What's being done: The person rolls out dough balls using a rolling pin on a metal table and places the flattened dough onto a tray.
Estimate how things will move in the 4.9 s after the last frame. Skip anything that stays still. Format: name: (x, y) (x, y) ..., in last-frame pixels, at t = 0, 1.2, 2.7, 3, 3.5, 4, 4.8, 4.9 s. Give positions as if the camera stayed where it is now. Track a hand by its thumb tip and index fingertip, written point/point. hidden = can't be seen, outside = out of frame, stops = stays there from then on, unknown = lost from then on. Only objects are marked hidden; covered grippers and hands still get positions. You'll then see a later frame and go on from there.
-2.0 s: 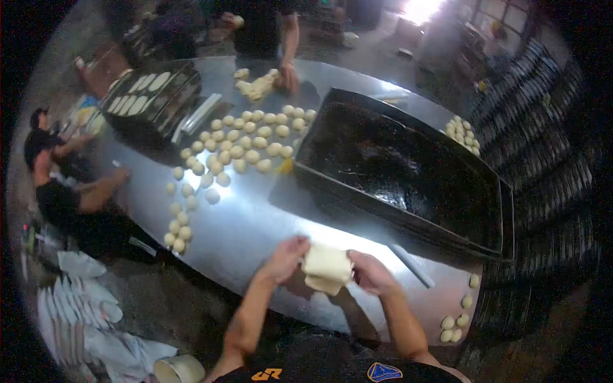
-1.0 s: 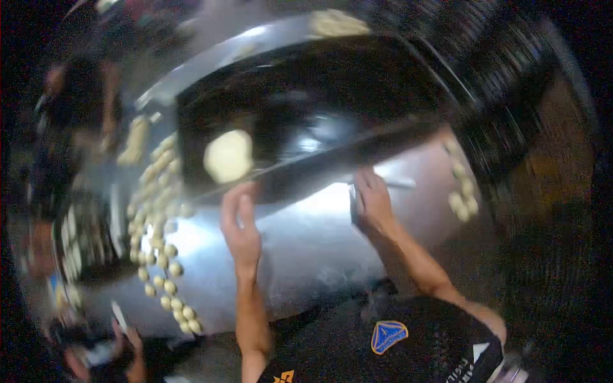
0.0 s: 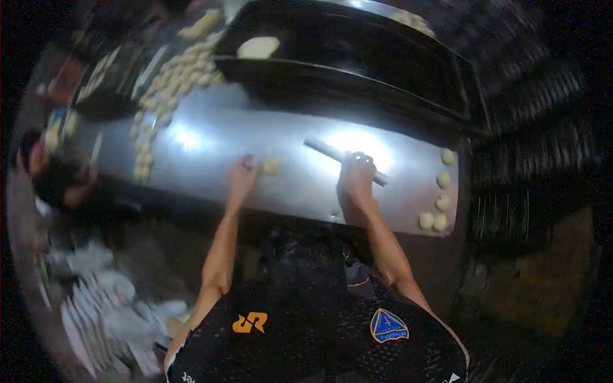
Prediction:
rolling pin: (345, 161) (293, 183) (276, 125) (277, 123) (281, 159) (277, 124) (341, 134) (357, 135)
dough ball: (271, 167) (270, 152) (270, 152) (270, 152) (270, 152) (270, 152) (277, 155) (278, 155)
left hand: (267, 166)/(259, 158) (267, 181)/(262, 167) (252, 103)/(240, 94) (254, 103)/(237, 93) (256, 155)/(250, 141) (249, 95)/(237, 87) (274, 150)/(263, 139) (273, 146)/(264, 139)
right hand: (343, 164)/(346, 153) (306, 180)/(299, 169) (287, 112)/(290, 110) (290, 127)/(291, 119) (299, 158)/(295, 149) (288, 128)/(288, 120) (355, 152)/(356, 139) (332, 149)/(330, 136)

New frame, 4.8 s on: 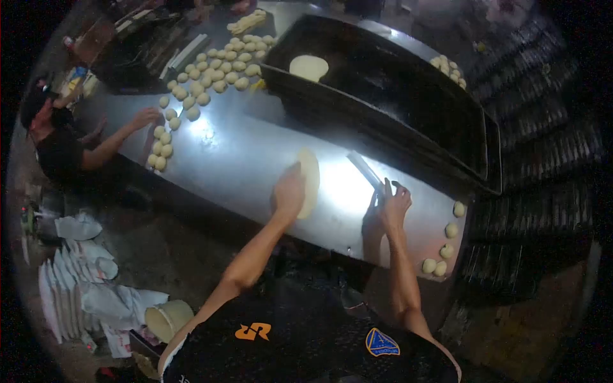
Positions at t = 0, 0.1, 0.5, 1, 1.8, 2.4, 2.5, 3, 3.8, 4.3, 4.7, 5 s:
rolling pin: (371, 176) (386, 180) (386, 180) (386, 180) (366, 202) (363, 198) (356, 184) (351, 183) (311, 196) (309, 164) (314, 217) (312, 188)
dough ball: (306, 184) (306, 183) (303, 190) (357, 76) (352, 84) stops
dough ball: (429, 265) (429, 265) (429, 265) (429, 265) (429, 265) (362, 223) (306, 194) (303, 190) stops
left hand: (304, 177)/(294, 164) (303, 173)/(295, 163) (290, 171)/(296, 172) (341, 33)/(351, 61) (426, 242)/(433, 238) (359, 225)/(360, 205) (309, 196)/(305, 179) (288, 189)/(286, 182) (290, 185)/(286, 170) (293, 129)/(284, 120) (295, 202)/(287, 187) (292, 179)/(285, 164)
right hand: (380, 196)/(383, 184) (360, 189)/(361, 176) (320, 169)/(314, 171) (398, 61)/(373, 72) (371, 208)/(375, 205) (363, 208)/(368, 196) (358, 189)/(363, 178) (341, 200)/(339, 189) (323, 194)/(323, 182) (321, 166)/(326, 162) (325, 222)/(328, 211) (325, 188)/(325, 177)

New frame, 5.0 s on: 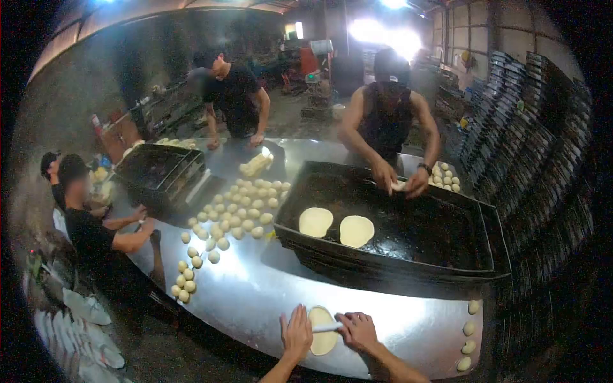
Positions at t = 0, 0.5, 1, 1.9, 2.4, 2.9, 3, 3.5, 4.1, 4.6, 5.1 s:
rolling pin: (329, 327) (324, 294) (329, 336) (354, 288) (354, 288) (354, 288) (354, 288) (365, 299) (370, 355) (360, 317) (355, 313)
dough ball: (322, 330) (322, 330) (322, 330) (322, 328) (334, 328) (401, 237) stops
dough ball: (464, 364) (464, 364) (464, 364) (464, 364) (464, 364) (464, 364) (464, 364) (464, 364) (467, 366) (315, 322) (315, 322)
left hand: (310, 322)/(303, 309) (305, 269)/(293, 257) (307, 331)/(300, 318) (317, 313)/(308, 305) (322, 307)/(327, 304) (404, 214)/(395, 227) (402, 217)/(393, 221) (437, 259)/(439, 254) (459, 374)/(463, 366) (302, 327)/(293, 317) (297, 306)/(294, 298)
right hand: (340, 327)/(339, 318) (334, 297)/(335, 287) (344, 337)/(342, 330) (326, 312)/(322, 295) (348, 311)/(343, 315) (429, 211)/(413, 227) (418, 215)/(410, 225) (363, 302)/(363, 298) (370, 362)/(372, 351) (359, 322)/(358, 312) (366, 323)/(366, 313)

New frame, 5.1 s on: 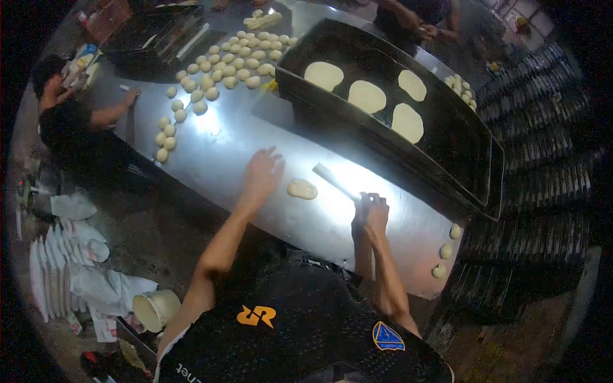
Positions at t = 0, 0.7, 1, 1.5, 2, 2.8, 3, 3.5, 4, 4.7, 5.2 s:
rolling pin: (346, 188) (306, 192) (311, 161) (306, 207) (308, 162) (305, 216) (361, 187) (383, 181) (383, 181) (385, 173) (375, 239)
dough ball: (302, 190) (302, 190) (302, 190) (302, 190) (302, 190) (302, 190) (303, 185) (298, 192) (433, 146) (450, 149) (450, 149)
left hand: (285, 165)/(283, 156) (287, 180)/(285, 165) (296, 128)/(287, 120) (289, 189)/(284, 172) (292, 136)/(286, 122) (282, 199)/(277, 183) (297, 177)/(291, 162) (295, 177)/(297, 174) (428, 118)/(422, 126) (465, 124)/(460, 115) (448, 267)/(451, 264)
right hand: (354, 203)/(357, 191) (323, 191)/(323, 179) (324, 149)/(325, 149) (321, 212)/(323, 201) (322, 153)/(323, 149) (328, 226)/(326, 214) (375, 206)/(377, 194) (312, 168)/(312, 159) (463, 152)/(450, 152) (425, 168)/(427, 163) (365, 234)/(368, 225)

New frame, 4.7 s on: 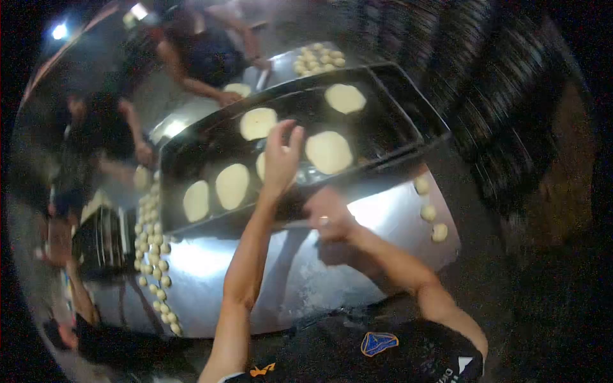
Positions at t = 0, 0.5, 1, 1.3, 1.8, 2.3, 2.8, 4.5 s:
rolling pin: (306, 223) (358, 266) (334, 271) (314, 264) (329, 282) (318, 276) (333, 268) (337, 286)
dough ball: (439, 233) (439, 233) (439, 233) hidden hidden hidden hidden (384, 313)
left hand: (303, 131)/(296, 123) (438, 234)/(440, 227) (390, 270)/(387, 260) (393, 269)/(394, 258) (346, 289)/(348, 282) (321, 287)/(324, 273) (349, 288)/(346, 269) (351, 308)/(346, 288)
right hand: (316, 205)/(314, 199) (335, 284)/(332, 275) (335, 282)/(334, 270) (311, 270)/(309, 260) (384, 323)/(385, 317) (379, 349)/(377, 348) (368, 318)/(369, 317) (383, 317)/(383, 315)

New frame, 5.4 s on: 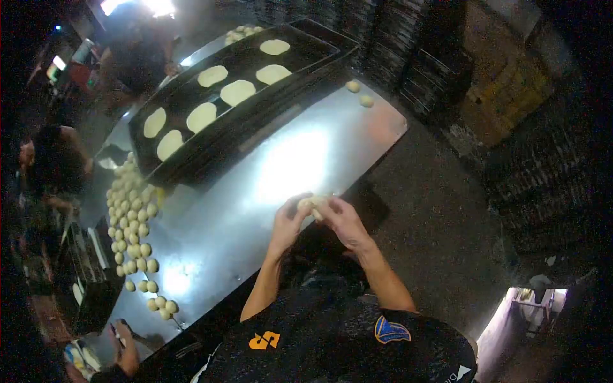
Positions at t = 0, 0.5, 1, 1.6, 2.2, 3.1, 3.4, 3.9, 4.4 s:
rolling pin: (271, 128) (271, 128) (271, 128) (267, 125) (262, 142) (266, 194) (236, 183) (282, 201) (232, 184)
dough ball: (312, 206) (431, 108) (374, 130) (374, 130) (374, 130) (374, 130) (374, 130) (374, 130) hidden
dough ball: (366, 101) (366, 101) (366, 101) (312, 147) (257, 192) (253, 196) stops
left hand: (306, 204)/(305, 192) (278, 200)/(282, 196) (365, 108)/(360, 102) (311, 155)/(297, 151) (263, 208)/(248, 203) (249, 210)/(236, 208) (202, 184)/(188, 188) (262, 216)/(246, 216) (198, 187)/(192, 193)
right hand: (328, 198)/(317, 200) (418, 122)/(422, 122) (361, 168)/(357, 166) (280, 125)/(277, 119) (275, 185)/(259, 180) (273, 180)/(262, 175) (230, 166)/(232, 166) (295, 190)/(282, 187) (225, 167)/(229, 169)

